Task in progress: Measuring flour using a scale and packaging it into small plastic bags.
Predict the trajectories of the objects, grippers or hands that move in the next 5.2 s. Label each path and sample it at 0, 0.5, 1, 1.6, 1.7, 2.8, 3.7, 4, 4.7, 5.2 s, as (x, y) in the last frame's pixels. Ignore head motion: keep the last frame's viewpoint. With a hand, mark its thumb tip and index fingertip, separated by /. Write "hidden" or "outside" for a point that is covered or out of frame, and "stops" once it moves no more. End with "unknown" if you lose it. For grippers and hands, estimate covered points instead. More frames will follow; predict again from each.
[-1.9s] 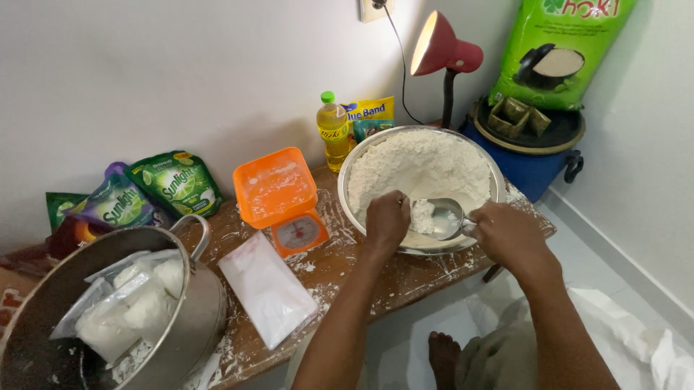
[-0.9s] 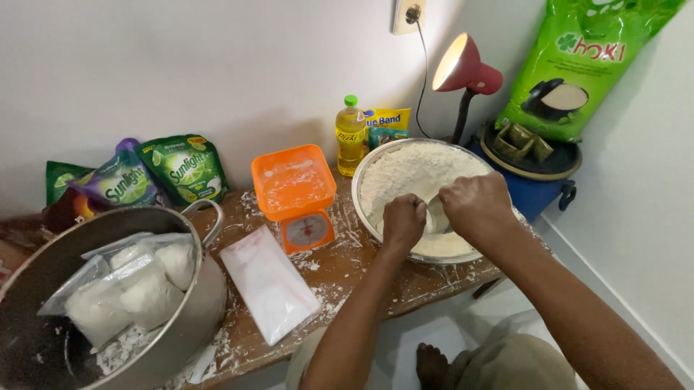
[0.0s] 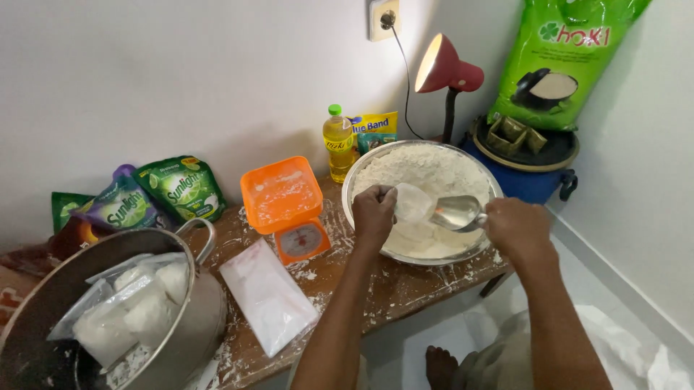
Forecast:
metal flour scoop: (459, 213) (433, 231) (432, 225) (423, 233) stops
small clear plastic bag: (413, 206) (403, 205) (408, 208) (413, 207) (416, 205) (410, 207) (277, 179) (266, 190) (263, 198) (256, 198)
left hand: (394, 193)/(396, 195) (388, 193)/(388, 194) (390, 194)/(392, 194) (395, 196)/(396, 196) (395, 201)/(396, 200) (394, 195)/(394, 202) (240, 154)/(245, 151) (233, 175)/(240, 176) (225, 184)/(231, 186) (201, 211)/(216, 215)
right hand: (487, 218)/(490, 227) (458, 231)/(460, 231) (452, 227)/(453, 235) (433, 203)/(433, 211) (433, 196)/(432, 203) (421, 195)/(427, 194) (290, 155)/(295, 153) (277, 173)/(277, 172) (275, 175)/(281, 177) (308, 198)/(315, 190)

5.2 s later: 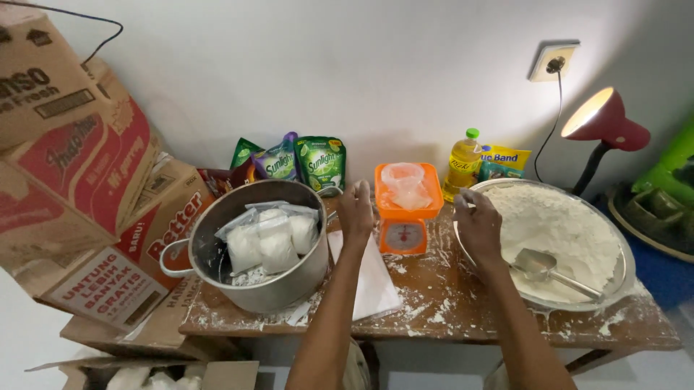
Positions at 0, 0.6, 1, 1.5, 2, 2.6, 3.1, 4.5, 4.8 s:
metal flour scoop: (544, 270) (544, 270) (544, 270) (544, 270) (544, 270) (544, 270) hidden (533, 265) (546, 254)
small clear plastic bag: (407, 185) (407, 185) (407, 185) (407, 187) (412, 168) (515, 208) (549, 246) (518, 222) (523, 224)
left hand: (365, 182)/(369, 190) (353, 213)/(358, 214) (356, 201)/(364, 211) (392, 168)/(378, 167) (401, 149)/(407, 158) (511, 191)/(505, 186) (550, 223)/(539, 225) (512, 200)/(510, 205) (513, 199)/(511, 204)
right hand: (456, 198)/(460, 193) (477, 218)/(478, 214) (467, 214)/(467, 211) (421, 169)/(426, 185) (423, 168)/(423, 183) (537, 197)/(529, 218) (567, 236)/(559, 250) (557, 276)/(559, 276) (574, 261)/(576, 270)

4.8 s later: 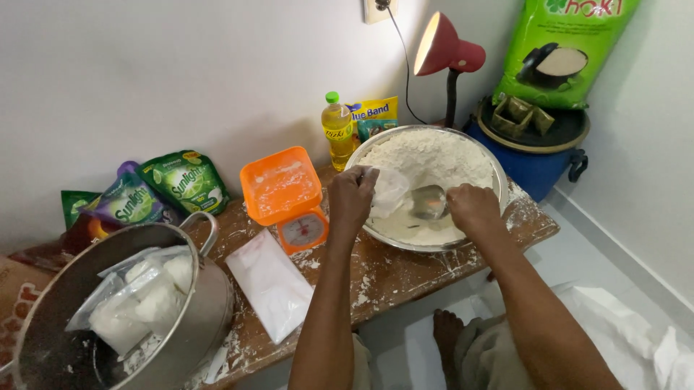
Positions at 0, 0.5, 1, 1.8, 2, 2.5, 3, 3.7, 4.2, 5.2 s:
metal flour scoop: (430, 203) (425, 201) (431, 210) (408, 213) (414, 210) (451, 204) (479, 198) (456, 204) (439, 201) (460, 209)
small clear plastic bag: (389, 192) (392, 194) (392, 192) (392, 191) (391, 188) (397, 189) (413, 203) (428, 209) (431, 212) (423, 189)
left hand: (372, 170)/(374, 173) (374, 173)/(377, 176) (374, 171)/(377, 176) (375, 169)/(377, 174) (371, 167)/(374, 173) (377, 169)/(384, 181) (397, 186)/(401, 195) (419, 186)/(422, 189) (423, 189)/(425, 190) (404, 173)/(410, 177)
right hand: (454, 200)/(459, 207) (445, 198)/(447, 206) (457, 202)/(456, 209) (428, 222)/(431, 220) (438, 220)/(440, 216) (484, 214)/(484, 213) (517, 216)/(516, 218) (494, 209)/(492, 216) (460, 178)/(468, 197) (483, 204)/(480, 213)

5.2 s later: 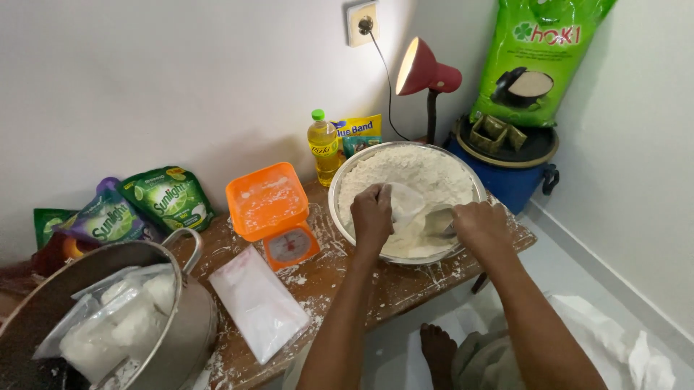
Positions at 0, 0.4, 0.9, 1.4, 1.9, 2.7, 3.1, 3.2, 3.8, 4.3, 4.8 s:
metal flour scoop: (440, 223) (438, 220) (443, 219) (438, 243) stops
small clear plastic bag: (404, 204) (412, 206) (414, 209) (415, 211) (411, 204) (387, 184) (346, 186) (326, 180) (248, 189) (249, 200) (246, 200)
left hand: (386, 188)/(392, 192) (394, 189)/(399, 194) (397, 189)/(403, 196) (403, 198)/(396, 191) (393, 187)/(393, 184) (366, 164)/(368, 166) (320, 159)/(324, 160) (296, 157)/(302, 157) (214, 171)/(220, 167) (218, 188)/(225, 187) (199, 183)/(216, 197)
right hand: (461, 218)/(459, 227) (457, 214)/(457, 227) (463, 213)/(466, 222) (428, 204)/(428, 212) (426, 194)/(426, 201) (403, 171)/(403, 179) (363, 161)/(363, 170) (341, 158)/(344, 167) (263, 165)/(265, 171) (263, 180)/(265, 186) (270, 168)/(272, 193)

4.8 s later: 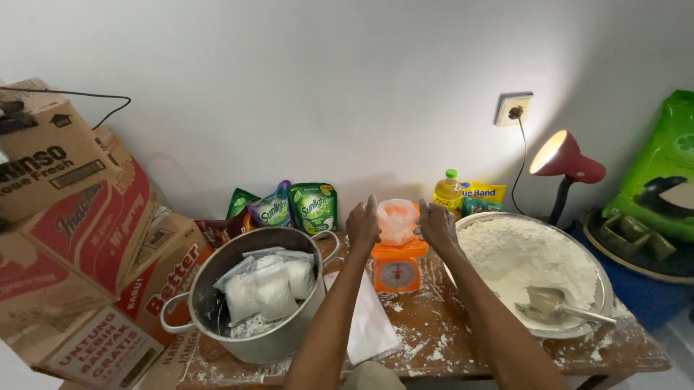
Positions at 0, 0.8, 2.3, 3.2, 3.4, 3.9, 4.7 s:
metal flour scoop: (556, 304) (556, 304) (556, 304) (556, 304) (556, 304) (569, 303) (572, 299)
small clear plastic bag: (397, 221) (397, 220) (481, 231) (522, 288) (524, 289) (529, 285) (523, 284)
left hand: (373, 198)/(374, 212) (375, 199)/(375, 210) (464, 212)/(468, 212) (504, 273)/(505, 272) (514, 281)/(507, 278) (516, 268)/(515, 275) (513, 267)/(510, 277)
right hand: (423, 202)/(416, 222) (421, 206)/(418, 224) (504, 222)/(498, 231) (538, 286)/(536, 292) (539, 291)/(538, 294) (582, 301)/(584, 302) (580, 309)/(584, 324)

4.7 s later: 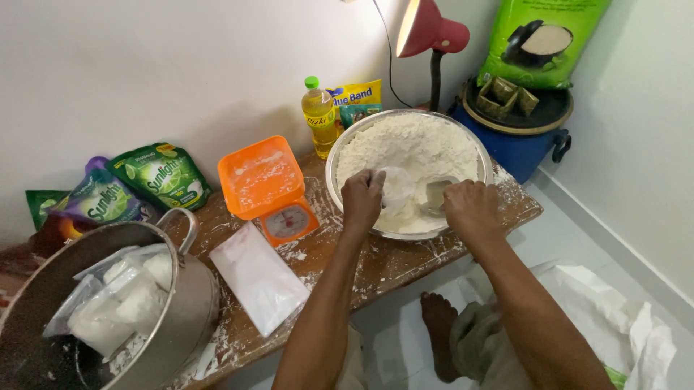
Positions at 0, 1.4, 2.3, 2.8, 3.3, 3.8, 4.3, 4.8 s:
metal flour scoop: (437, 195) (418, 190) (450, 191) (446, 192) (424, 200) (365, 209) (438, 188) (430, 207)
small clear plastic bag: (396, 191) (392, 190) (393, 187) (401, 191) (410, 204) (403, 197) (391, 185) (395, 183)
left hand: (382, 176)/(383, 187) (378, 175)/(380, 184) (379, 172)/(383, 181) (389, 173)/(388, 173) (404, 176)/(405, 176) (394, 176)/(398, 176) (376, 168)/(380, 168) (381, 165)/(384, 166)
right hand: (451, 195)/(457, 207) (428, 191)/(431, 203) (480, 198)/(477, 202) (480, 203)/(486, 198) (465, 194)/(467, 203) (412, 154)/(425, 176) (499, 184)/(503, 205) (453, 194)/(456, 204)

